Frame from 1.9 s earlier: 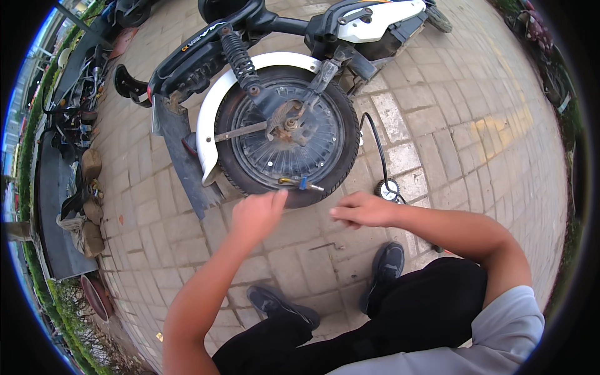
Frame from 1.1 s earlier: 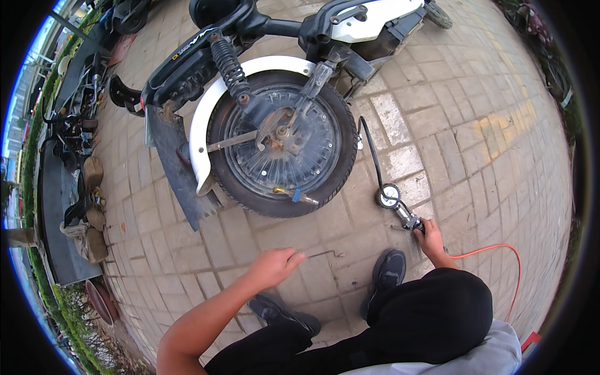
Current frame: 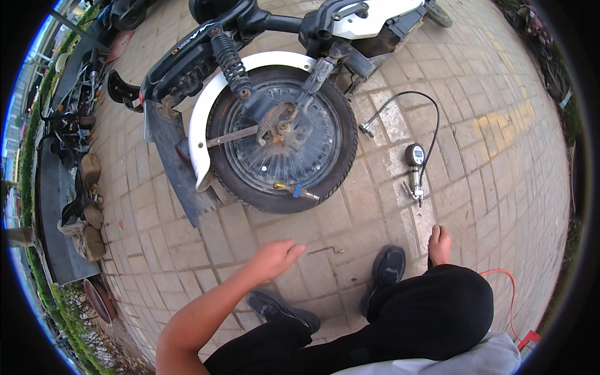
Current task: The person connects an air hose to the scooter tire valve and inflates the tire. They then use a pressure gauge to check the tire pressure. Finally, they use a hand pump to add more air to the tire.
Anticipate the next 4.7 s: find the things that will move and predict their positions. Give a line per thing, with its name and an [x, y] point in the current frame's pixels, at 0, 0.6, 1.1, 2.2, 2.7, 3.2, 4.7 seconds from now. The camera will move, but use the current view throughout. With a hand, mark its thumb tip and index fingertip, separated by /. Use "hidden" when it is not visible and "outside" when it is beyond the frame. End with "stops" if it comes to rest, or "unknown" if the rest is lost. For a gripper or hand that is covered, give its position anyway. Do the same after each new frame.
orange air hose with black coupler: [435, 246] [406, 193] [338, 204] [323, 209] [315, 204] [324, 226] [334, 221]
metal valve adapter with blue lever: [299, 191] [299, 191] [299, 191] [292, 190] [289, 191] [284, 197] [289, 199]
left hand: [304, 248]/[288, 255] [300, 233]/[293, 240] [284, 198]/[287, 197] [281, 184]/[293, 183] [278, 185]/[291, 185] [277, 184]/[294, 201] [254, 190]/[250, 192]
right hand: [435, 226]/[433, 230] [392, 199]/[401, 192] [328, 210]/[338, 202] [307, 206]/[322, 214] [301, 203]/[317, 210] [302, 222]/[308, 227] [327, 125]/[337, 118]

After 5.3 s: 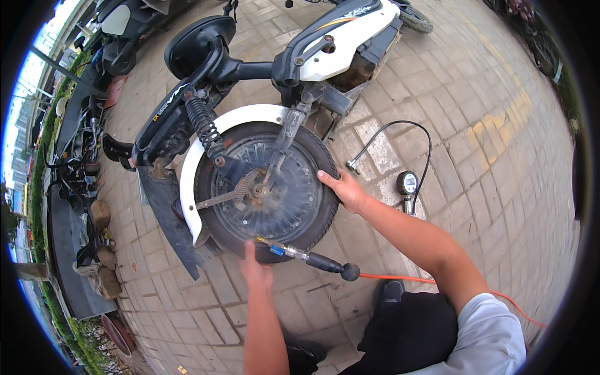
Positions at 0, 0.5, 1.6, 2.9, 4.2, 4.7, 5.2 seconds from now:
orange air hose with black coupler: [324, 263] [324, 263] [324, 263] [316, 255] [371, 259] [408, 267] [408, 267]
left hand: [249, 242]/[246, 238] [253, 247]/[252, 240] [255, 249]/[260, 242] [280, 258]/[266, 251] [282, 293]/[278, 290] stops
right hand: [318, 171]/[326, 171] [318, 187]/[315, 179] [320, 192]/[321, 185] [310, 265]/[315, 249] [352, 260]/[358, 254] [324, 291]/[322, 287] [339, 285]/[335, 281]

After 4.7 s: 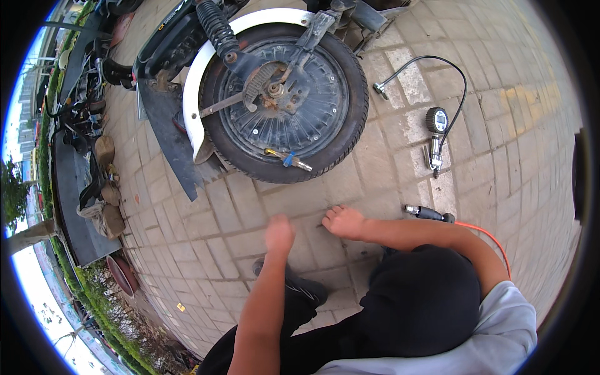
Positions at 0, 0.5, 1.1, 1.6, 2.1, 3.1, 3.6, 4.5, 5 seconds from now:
thin metal valve core tool: [322, 225] [342, 215] [344, 217] [348, 199] [347, 199] [329, 178] [319, 169] [309, 150] hidden
left hand: [290, 225]/[284, 220] [292, 222]/[288, 220] [301, 219]/[296, 216] [317, 194]/[323, 192] [318, 194]/[324, 193] [316, 174]/[322, 171] [291, 167]/[307, 168] [293, 154]/[302, 149] [290, 158]/[299, 151]
right hand: [334, 226]/[332, 222] [351, 221]/[347, 216] [348, 221]/[344, 216] [355, 206]/[354, 201] [356, 207]/[355, 202] [335, 187]/[333, 188] [324, 177]/[322, 176] [309, 152]/[310, 146] [284, 161]/[280, 142]

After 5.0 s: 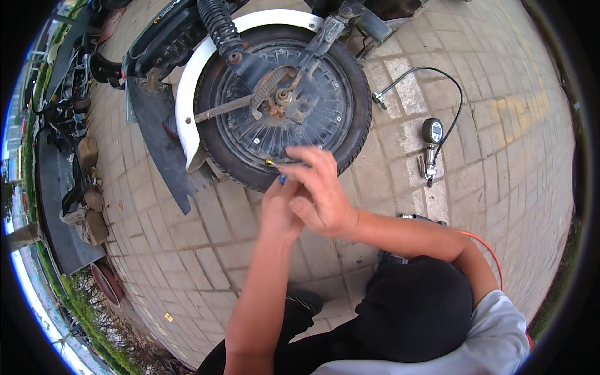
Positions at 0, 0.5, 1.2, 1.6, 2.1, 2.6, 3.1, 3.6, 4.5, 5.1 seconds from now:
metal valve adapter with blue lever: [282, 172] [287, 167] [283, 166] [285, 160] [288, 164] [289, 165] [311, 160] [311, 160] [313, 152] [295, 168]
left hand: [291, 170]/[301, 163] [295, 168]/[302, 158] [291, 165]/[298, 154] [292, 161]/[298, 153] [269, 167]/[270, 161] [273, 169]/[271, 157] [290, 158]/[288, 153] [291, 156]/[288, 151] [289, 156]/[285, 151] [274, 168]/[275, 162]
right hand: [293, 177]/[288, 155] [299, 165]/[302, 129] [298, 162]/[300, 128] [294, 162]/[297, 132] [311, 186]/[307, 160] [308, 179]/[308, 158] [331, 146]/[335, 169] [330, 151]/[334, 170] [330, 145]/[334, 164] [310, 167]/[316, 184]

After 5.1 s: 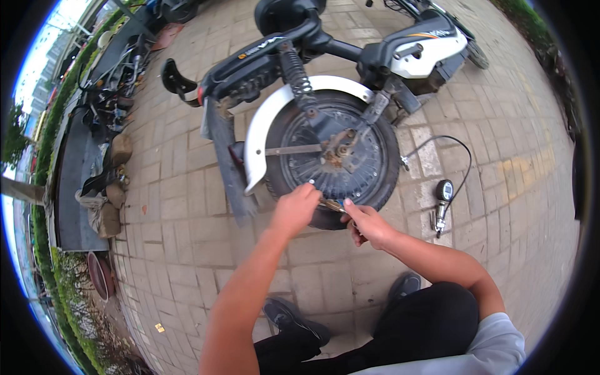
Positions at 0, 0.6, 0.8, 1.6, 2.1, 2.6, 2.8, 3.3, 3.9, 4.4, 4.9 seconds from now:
digital tire pressure gauge with black hose: [444, 191] [444, 191] [444, 191] [444, 191] [444, 191] [444, 191] [444, 191] [444, 191] [399, 224] [367, 277] [359, 276]
orange air hose with black coupler: [503, 303] [503, 303] [503, 303] [503, 303] [503, 303] [503, 303] [503, 303] [503, 303] [503, 303] [440, 269] [440, 267]
metal valve adapter with blue lever: [333, 205] [333, 209] [330, 208] [333, 203] [333, 208] [335, 208] [364, 220] [411, 245] [446, 263] stops
left hand: [314, 204]/[316, 199] [315, 202]/[315, 198] [314, 202]/[314, 198] [314, 201]/[314, 197] [313, 202]/[314, 197] [312, 201]/[313, 197] [313, 203]/[312, 197] [315, 204]/[313, 197] [389, 265]/[403, 243] [340, 284]/[337, 283] [340, 278]/[342, 271]
right hand: [345, 206]/[346, 222] [343, 205]/[344, 224] [342, 206]/[344, 223] [344, 203]/[344, 222] [344, 212]/[349, 215] [348, 210]/[349, 216] [381, 221]/[382, 227] [444, 240]/[453, 236] [400, 263]/[402, 252] [406, 266]/[406, 258] [392, 262]/[393, 253]

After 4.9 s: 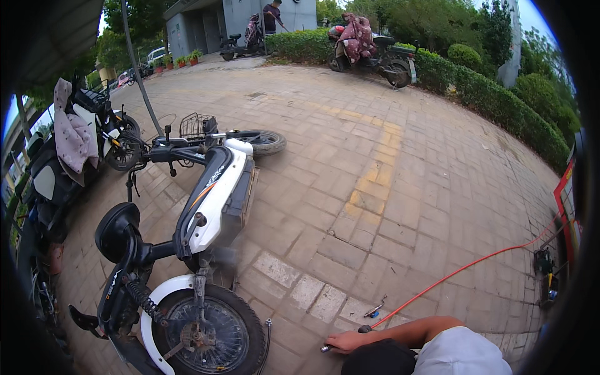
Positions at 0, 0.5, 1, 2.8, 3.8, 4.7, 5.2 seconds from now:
digital tire pressure gauge with black hose: outside outside outside [317, 364] [298, 372] [302, 369] [307, 367]
orange air hose with black coupler: [344, 341] [310, 345] [324, 339] [362, 311] stops
right hand: [331, 352]/[327, 346] [326, 355]/[318, 349] [326, 366]/[317, 360] [299, 358]/[287, 347] [258, 371]/[237, 364] [258, 331]/[265, 345] [251, 325]/[256, 343]

